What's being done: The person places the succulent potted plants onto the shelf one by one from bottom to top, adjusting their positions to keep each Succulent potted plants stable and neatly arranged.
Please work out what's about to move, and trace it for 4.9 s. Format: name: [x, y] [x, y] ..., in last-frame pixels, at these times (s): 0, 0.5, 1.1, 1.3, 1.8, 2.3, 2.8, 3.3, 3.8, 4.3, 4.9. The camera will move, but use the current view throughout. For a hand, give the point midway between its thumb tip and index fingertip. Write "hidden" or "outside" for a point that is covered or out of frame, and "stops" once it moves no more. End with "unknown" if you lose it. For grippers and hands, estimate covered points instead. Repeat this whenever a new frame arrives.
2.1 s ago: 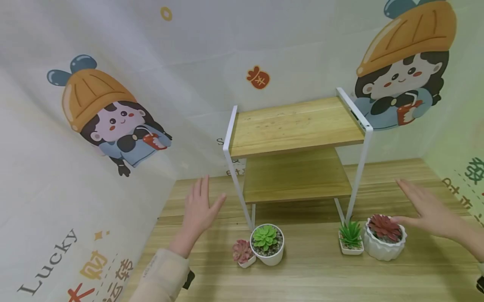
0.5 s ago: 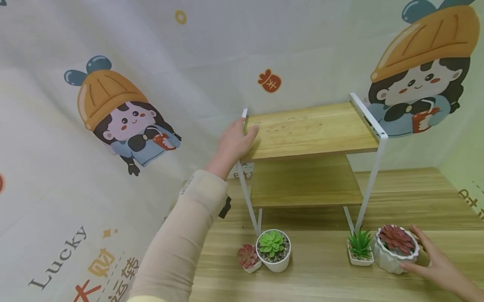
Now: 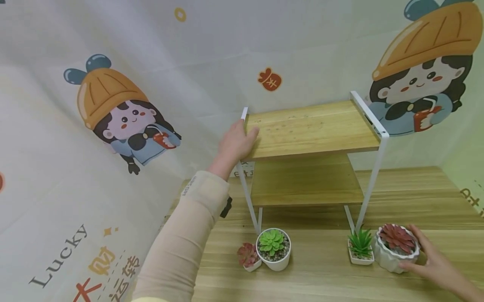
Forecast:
dark red succulent in ribbed white pot: [396, 247] [396, 247] [396, 247] [396, 247] [396, 247] [397, 247] [398, 250] [406, 245] [385, 233] [330, 205] [282, 188]
right hand: [387, 234] [384, 231] [381, 236] [381, 237] [379, 238] [380, 238] [381, 239] [386, 231] [373, 221] [319, 194] [272, 180]

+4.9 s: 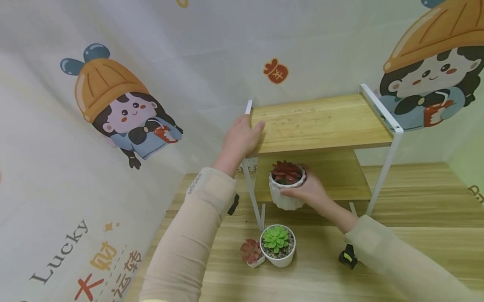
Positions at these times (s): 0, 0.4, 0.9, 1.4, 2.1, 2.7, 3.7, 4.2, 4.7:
dark red succulent in ribbed white pot: [287, 185] [277, 183] [274, 180] stops
right hand: [277, 176] [268, 176] [269, 173] [269, 170] [270, 170] [285, 204] [273, 237] stops

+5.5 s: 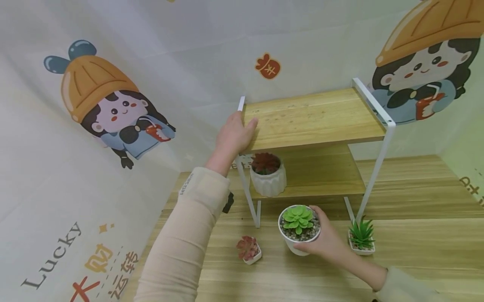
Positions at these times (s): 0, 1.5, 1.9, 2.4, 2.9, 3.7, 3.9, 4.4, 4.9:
green rosette succulent in round white pot: [299, 228] [322, 171] stops
right hand: [291, 219] [315, 166] [314, 167] [314, 163] [317, 163] [339, 183] [360, 196] [359, 235] [349, 236]

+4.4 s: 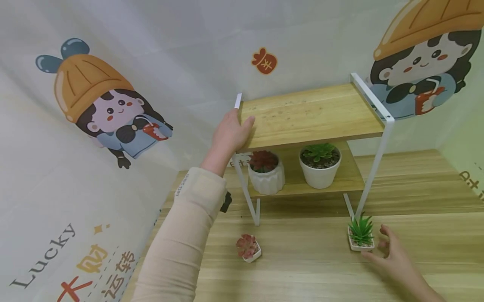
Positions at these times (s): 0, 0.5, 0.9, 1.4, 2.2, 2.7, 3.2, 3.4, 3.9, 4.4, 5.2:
spiky green succulent in square white pot: [361, 234] [360, 234] [359, 235] [361, 240] [365, 207] [369, 174] [355, 128] [349, 116] [346, 110] [343, 106] [344, 105]
right hand: [358, 232] [348, 233] [348, 235] [350, 238] [354, 212] [356, 180] [344, 138] [339, 127] [336, 117] [332, 115] [335, 112]

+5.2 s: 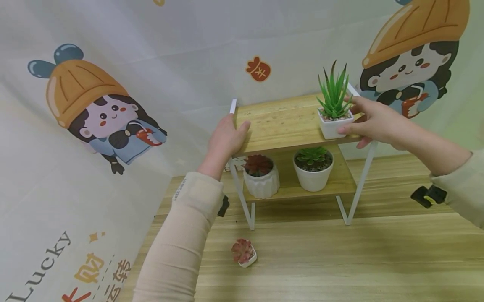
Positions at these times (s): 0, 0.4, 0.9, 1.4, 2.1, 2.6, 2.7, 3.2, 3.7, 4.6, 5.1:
right hand: [327, 116] [339, 124] [287, 204] [282, 198] [348, 92] [341, 97] [341, 97] stops

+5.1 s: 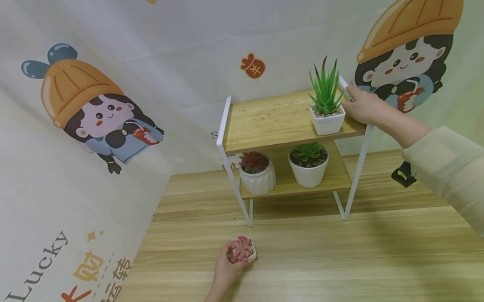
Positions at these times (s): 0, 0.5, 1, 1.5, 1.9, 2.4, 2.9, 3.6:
pink succulent in small square white pot: [242, 250] [240, 247] [234, 228] [234, 197] [238, 171] [247, 137] [259, 121] [260, 121]
left hand: [237, 245] [236, 242] [231, 224] [231, 196] [233, 175] [241, 143] [252, 128] [252, 125]

